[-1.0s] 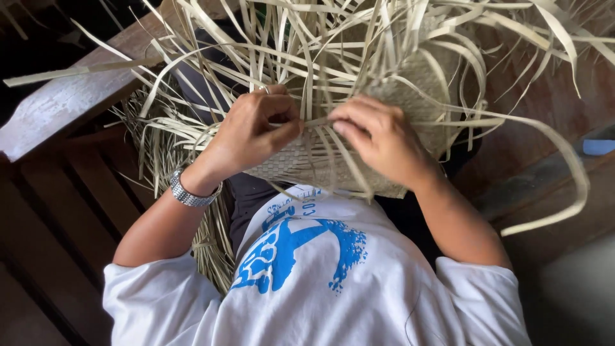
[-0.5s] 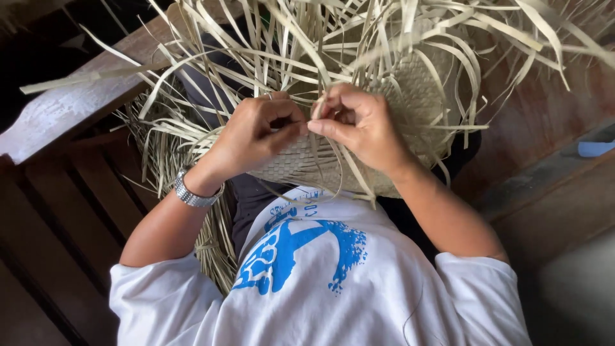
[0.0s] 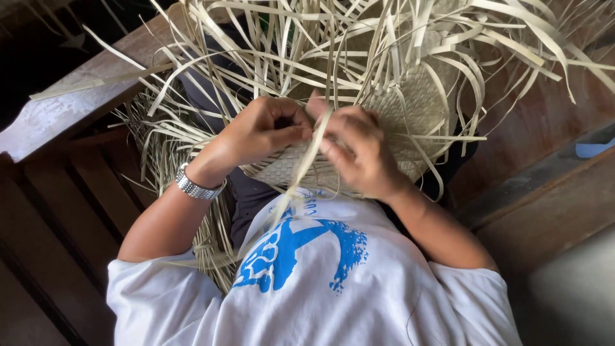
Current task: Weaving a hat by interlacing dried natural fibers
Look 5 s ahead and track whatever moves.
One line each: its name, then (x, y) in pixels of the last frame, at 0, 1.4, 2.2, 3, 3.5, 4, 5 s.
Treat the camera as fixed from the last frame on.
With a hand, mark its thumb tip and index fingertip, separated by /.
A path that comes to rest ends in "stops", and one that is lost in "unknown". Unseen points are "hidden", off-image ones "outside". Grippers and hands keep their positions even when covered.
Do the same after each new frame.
left hand: (310, 138)/(307, 146) (313, 129)/(301, 139) (317, 134)/(303, 147) (319, 124)/(300, 139) (323, 137)/(315, 151) (331, 147)/(324, 156) (326, 133)/(316, 146)
right hand: (318, 137)/(316, 135) (325, 95)/(330, 103) (315, 101)/(322, 106) (320, 137)/(320, 136) (333, 121)/(327, 124) (347, 55)/(349, 65) (331, 108)/(333, 108)

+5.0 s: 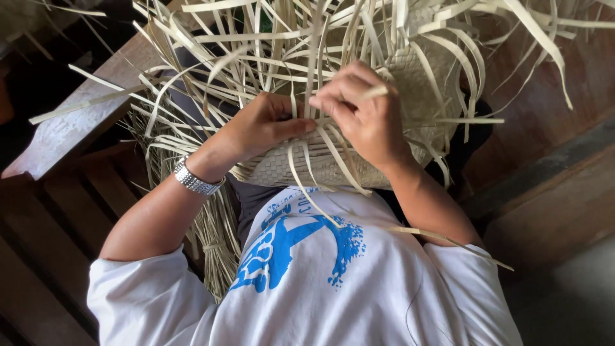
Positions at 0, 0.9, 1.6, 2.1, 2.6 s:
left hand: (313, 127)/(304, 141) (315, 138)/(297, 156) (307, 126)/(310, 139) (316, 130)/(295, 148) (323, 116)/(309, 139)
right hand: (316, 99)/(318, 99) (326, 112)/(327, 114) (312, 111)/(327, 102) (332, 155)/(328, 158) (333, 128)/(341, 125)

